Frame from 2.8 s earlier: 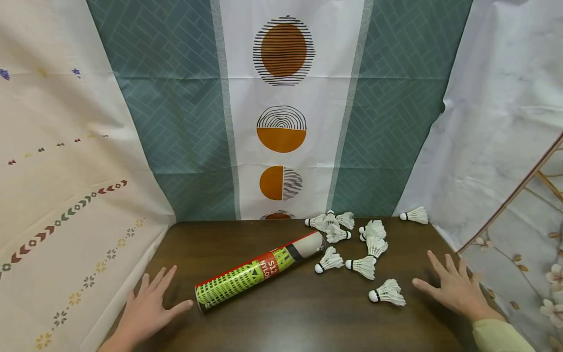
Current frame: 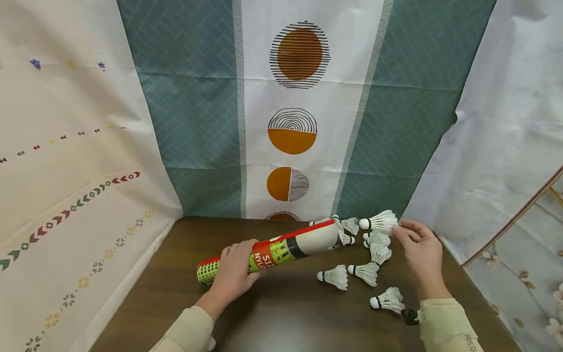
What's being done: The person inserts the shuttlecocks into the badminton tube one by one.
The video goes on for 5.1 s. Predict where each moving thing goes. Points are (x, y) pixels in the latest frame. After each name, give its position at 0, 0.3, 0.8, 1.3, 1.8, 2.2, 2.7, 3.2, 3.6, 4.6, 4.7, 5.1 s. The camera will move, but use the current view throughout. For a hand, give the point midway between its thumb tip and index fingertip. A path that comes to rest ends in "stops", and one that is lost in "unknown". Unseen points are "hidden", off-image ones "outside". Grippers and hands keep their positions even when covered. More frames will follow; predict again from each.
green and red shuttlecock tube: (268, 253) (266, 251) (267, 257) (263, 262) (248, 262) (249, 265) (247, 267) (247, 271) (248, 275) (254, 284) stops
white shuttlecock: (379, 222) (350, 225) (343, 236) (339, 243) hidden hidden hidden hidden hidden hidden hidden hidden
white shuttlecock: (333, 277) (333, 277) (333, 277) (333, 277) (325, 296) (325, 297) (326, 297) (333, 289) (343, 270) (331, 258) (330, 258) (338, 252)
left hand: (259, 260) (255, 258) (256, 263) (253, 268) (240, 268) (241, 271) (239, 273) (239, 276) (240, 280) (246, 288) stops
right hand: (393, 225) (365, 228) (340, 246) (336, 249) (319, 292) (320, 296) (324, 294) (334, 284) (348, 265) (341, 254) (339, 255) (348, 251)

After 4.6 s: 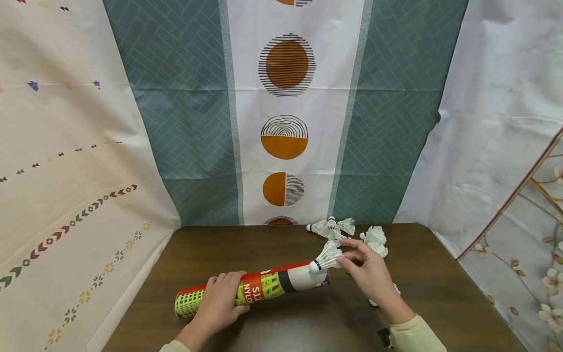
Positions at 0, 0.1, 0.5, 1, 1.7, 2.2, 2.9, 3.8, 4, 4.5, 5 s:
white shuttlecock: (382, 296) (382, 296) (382, 296) (382, 296) (382, 296) (382, 296) (380, 283) (341, 270) (336, 271) hidden hidden
right hand: (336, 253) (334, 254) (343, 249) (329, 261) (326, 261) (388, 262) (381, 274) (338, 268) (331, 272) (325, 274) (323, 271)

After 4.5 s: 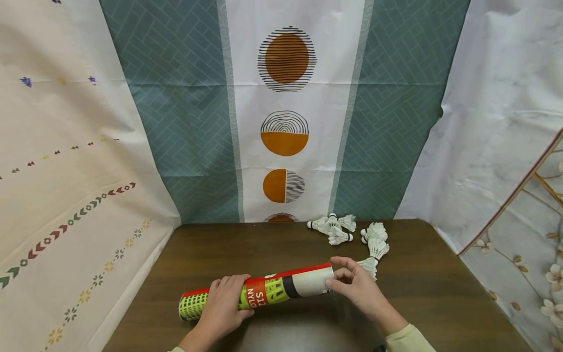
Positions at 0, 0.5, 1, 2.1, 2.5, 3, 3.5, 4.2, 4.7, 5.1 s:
white shuttlecock: (368, 266) (368, 266) hidden (366, 267) (357, 268) (347, 274) (338, 280) hidden hidden hidden
right hand: (326, 271) (325, 268) (339, 262) (368, 263) (362, 260) (349, 263) (332, 271) (323, 273) (335, 264) (373, 241)

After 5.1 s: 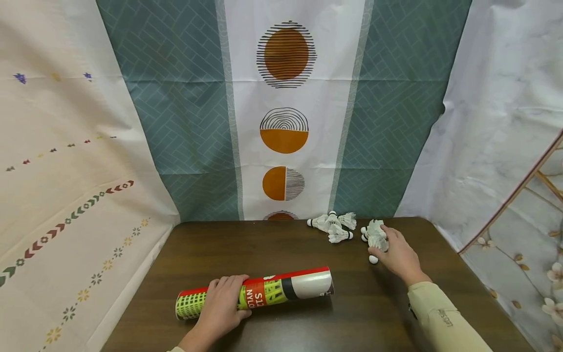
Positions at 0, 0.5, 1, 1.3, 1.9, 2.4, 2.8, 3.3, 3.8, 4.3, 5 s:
white shuttlecock: (376, 247) (375, 250) (354, 257) (336, 264) hidden hidden hidden hidden hidden hidden hidden
white shuttlecock: (371, 234) (371, 234) (371, 234) (371, 234) (371, 234) (371, 234) (371, 234) (369, 240) (356, 253) (336, 268) hidden
right hand: (373, 239) (372, 244) (356, 248) (338, 256) (325, 264) (323, 264) (340, 253) (368, 242) (361, 246) (334, 263) (320, 265)

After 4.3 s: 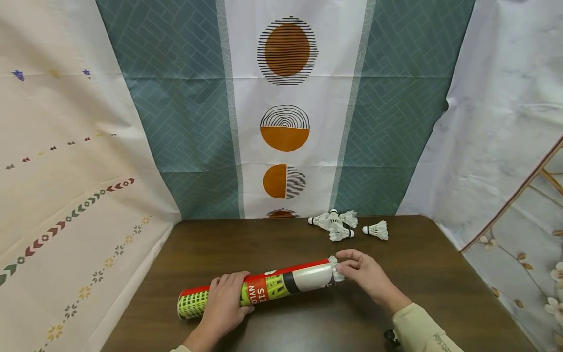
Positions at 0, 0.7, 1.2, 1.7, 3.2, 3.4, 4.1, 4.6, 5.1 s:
green and red shuttlecock tube: (257, 288) (256, 288) (256, 290) (257, 292) (262, 291) (263, 293) (260, 301) (257, 300) (254, 299)
white shuttlecock: (376, 230) (376, 230) (376, 230) (376, 230) (347, 254) (342, 264) hidden hidden hidden
left hand: (249, 294) (249, 293) (248, 295) (249, 297) (256, 297) (257, 299) (256, 306) (252, 306) (250, 306)
right hand: (334, 261) (320, 264) (312, 266) (352, 242) (354, 252) (343, 261) (333, 268) (338, 239) (331, 234)

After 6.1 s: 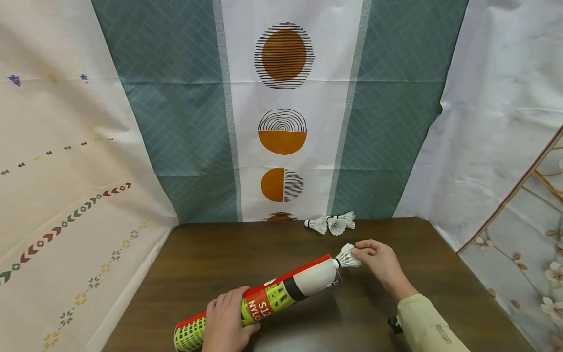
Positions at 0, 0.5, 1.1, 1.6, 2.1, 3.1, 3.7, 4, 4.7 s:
white shuttlecock: (347, 257) (329, 287) (327, 287) (339, 257) hidden hidden hidden hidden hidden
white shuttlecock: (335, 225) (335, 225) (335, 225) (335, 225) (335, 225) (332, 221) (336, 242) (349, 253) (340, 269)
right hand: (350, 250) (332, 262) (333, 262) (345, 248) (332, 257) (327, 219) (341, 240) (356, 253) (337, 277)

